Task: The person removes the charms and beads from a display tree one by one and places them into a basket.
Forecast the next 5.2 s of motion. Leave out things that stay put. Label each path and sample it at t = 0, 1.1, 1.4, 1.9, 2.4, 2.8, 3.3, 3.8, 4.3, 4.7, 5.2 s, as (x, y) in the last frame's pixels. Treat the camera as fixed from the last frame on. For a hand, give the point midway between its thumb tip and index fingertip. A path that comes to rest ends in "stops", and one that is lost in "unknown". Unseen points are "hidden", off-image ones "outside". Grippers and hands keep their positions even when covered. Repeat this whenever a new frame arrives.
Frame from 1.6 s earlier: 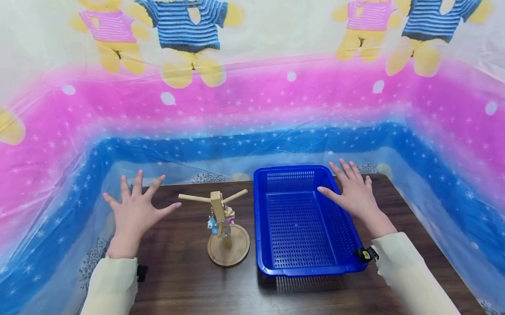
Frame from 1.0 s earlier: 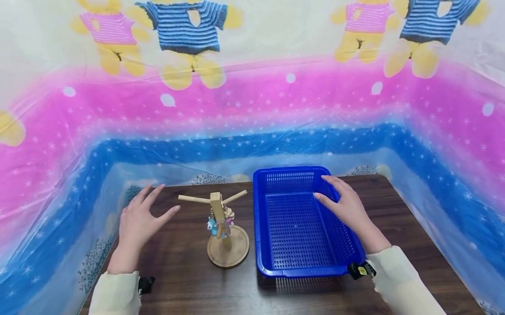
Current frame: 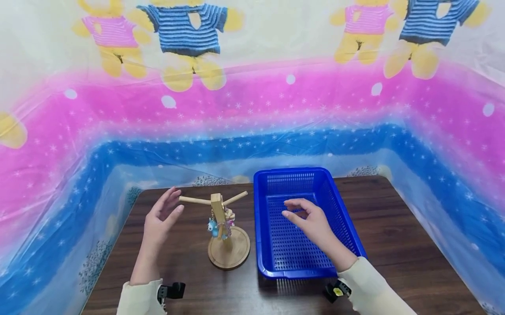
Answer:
left hand: (179, 194) (193, 194) stops
right hand: (278, 205) (240, 220) (234, 223) (227, 224) (224, 223) (222, 222) (221, 222) (221, 224) (221, 228) stops

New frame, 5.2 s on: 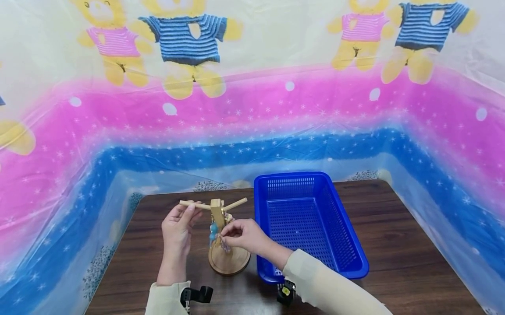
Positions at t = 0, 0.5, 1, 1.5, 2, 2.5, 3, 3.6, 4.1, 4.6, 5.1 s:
pale pink bead bracelet: (224, 243) (223, 245) (223, 248) (222, 249) (222, 247) (231, 238) (254, 226) (270, 213) (277, 213) (277, 221) (276, 226)
right hand: (219, 234) (218, 236) (218, 239) (217, 239) (217, 235) (226, 226) (247, 214) (263, 201) (272, 202) (271, 208) (271, 215)

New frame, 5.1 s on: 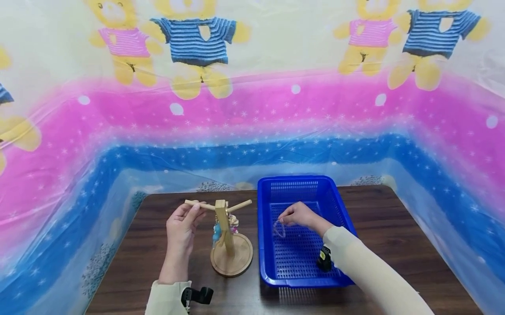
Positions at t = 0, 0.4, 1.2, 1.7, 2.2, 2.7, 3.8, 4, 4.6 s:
pale pink bead bracelet: (279, 228) (281, 229) (285, 228) (287, 229) stops
right hand: (274, 217) (276, 218) (282, 217) (287, 218) (289, 222) (290, 222) (271, 208) (266, 204) (245, 199)

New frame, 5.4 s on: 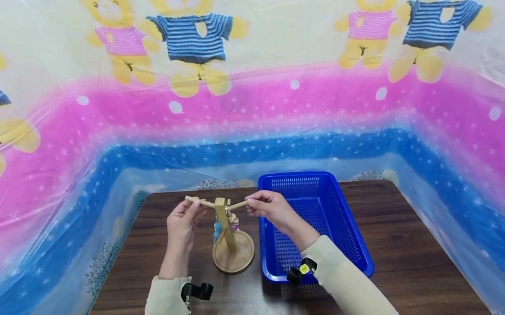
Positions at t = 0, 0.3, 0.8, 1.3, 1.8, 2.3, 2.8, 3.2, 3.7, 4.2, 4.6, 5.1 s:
left hand: (198, 197) (199, 192) (205, 187) (218, 185) (203, 191) (197, 213) (203, 217) stops
right hand: (242, 199) (242, 204) (235, 214) (220, 226) (218, 227) (218, 227) (219, 227) (218, 227) (226, 218) (232, 213) (228, 215) (226, 215)

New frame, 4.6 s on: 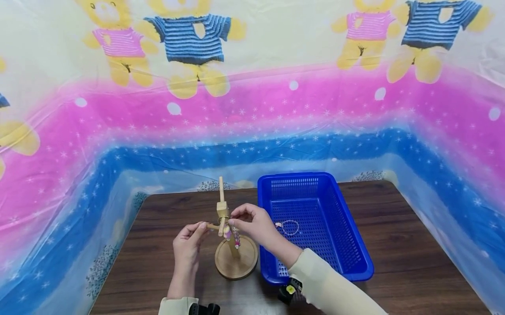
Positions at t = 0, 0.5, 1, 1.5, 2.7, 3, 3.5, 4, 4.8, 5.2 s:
cream and purple charm keychain: (227, 229) (227, 229) (226, 229) (223, 232) (223, 242) (224, 245) (226, 246) (237, 242) (265, 229) (272, 222)
right hand: (227, 216) (225, 216) (224, 218) (223, 220) (222, 230) (223, 231) (226, 231) (236, 230) (263, 216) (270, 211)

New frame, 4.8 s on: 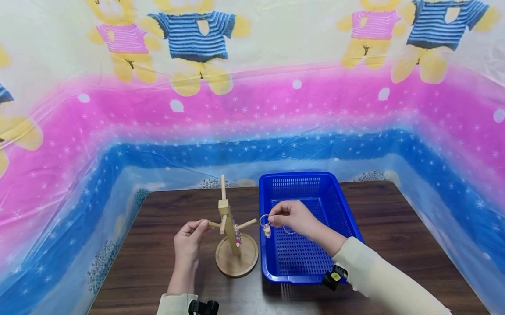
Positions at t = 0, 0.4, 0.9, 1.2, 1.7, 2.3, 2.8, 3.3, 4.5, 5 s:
cream and purple charm keychain: (267, 227) (273, 221) (282, 217) (288, 215) (293, 217) (298, 215) stops
right hand: (264, 215) (271, 210) (279, 206) (283, 206) (290, 208) (295, 207) (299, 208) stops

